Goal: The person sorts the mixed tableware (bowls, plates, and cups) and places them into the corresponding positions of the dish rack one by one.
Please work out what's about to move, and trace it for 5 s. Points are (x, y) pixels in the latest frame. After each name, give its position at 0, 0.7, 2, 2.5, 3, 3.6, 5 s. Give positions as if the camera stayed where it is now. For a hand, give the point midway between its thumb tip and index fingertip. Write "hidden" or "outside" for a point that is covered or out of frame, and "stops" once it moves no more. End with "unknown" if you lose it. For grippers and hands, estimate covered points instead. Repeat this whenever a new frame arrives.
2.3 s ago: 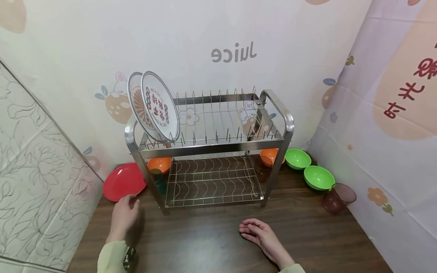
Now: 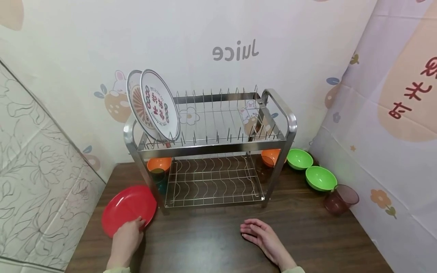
red plate: (129, 210) (134, 220) (171, 237) (198, 236) (215, 239) (220, 238) (243, 220)
left hand: (148, 230) (148, 249) (160, 257) (187, 254) (203, 256) (207, 253) (198, 239)
right hand: (253, 225) (254, 225) (252, 226) (249, 227) (245, 226) (248, 226) (274, 211)

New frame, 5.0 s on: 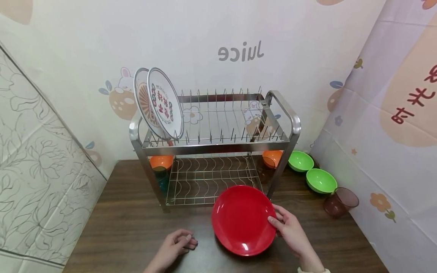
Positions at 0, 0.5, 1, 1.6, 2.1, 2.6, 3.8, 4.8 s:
red plate: (244, 220) (248, 211) (244, 197) (230, 186) (229, 158) (230, 125) (193, 96) (186, 106)
right hand: (275, 212) (278, 197) (273, 181) (256, 165) (269, 134) (274, 95) (200, 90) (194, 95)

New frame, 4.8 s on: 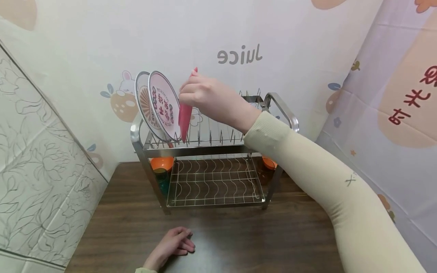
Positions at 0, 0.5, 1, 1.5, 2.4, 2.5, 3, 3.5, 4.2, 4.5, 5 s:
red plate: (186, 108) (187, 109) (184, 110) (181, 105) (179, 105) stops
right hand: (194, 97) (195, 100) (194, 103) (187, 112) (178, 116) (176, 117) (178, 118) (188, 127) (225, 178) (237, 186) (247, 202)

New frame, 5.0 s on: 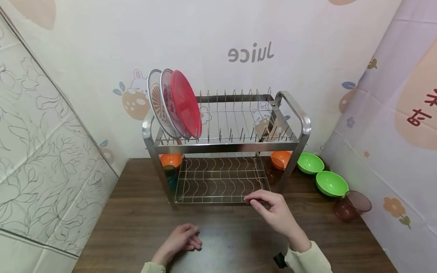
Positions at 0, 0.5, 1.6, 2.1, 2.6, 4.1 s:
translucent purplish-brown cup: (352, 206) (352, 206) (352, 206) (351, 203) (350, 203) (306, 215)
right hand: (255, 202) (271, 208) (352, 200) (353, 206) (361, 206) (325, 212)

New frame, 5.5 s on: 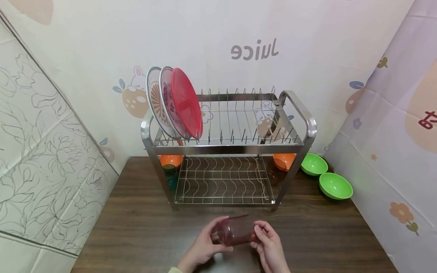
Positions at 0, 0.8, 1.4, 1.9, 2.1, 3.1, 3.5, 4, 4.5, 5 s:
translucent purplish-brown cup: (237, 231) (229, 231) (210, 205) (202, 182) (202, 176) (190, 155) hidden hidden hidden hidden
left hand: (237, 235) (234, 229) (217, 199) (210, 178) (210, 172) (199, 150) (200, 149) (201, 147) (198, 142) (198, 142)
right hand: (260, 227) (244, 236) (245, 240) (248, 239) (251, 240) (251, 244) stops

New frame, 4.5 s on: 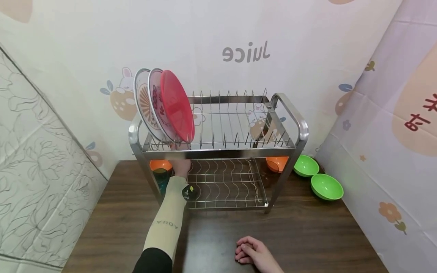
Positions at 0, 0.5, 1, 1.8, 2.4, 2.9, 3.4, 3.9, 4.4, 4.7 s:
left hand: (191, 145) (190, 144) (190, 145) (195, 154) (203, 185) (203, 222) (211, 238) stops
right hand: (246, 248) (246, 248) (246, 247) (247, 247) (247, 245) (247, 244) (246, 245) (253, 247) (284, 221) (292, 202)

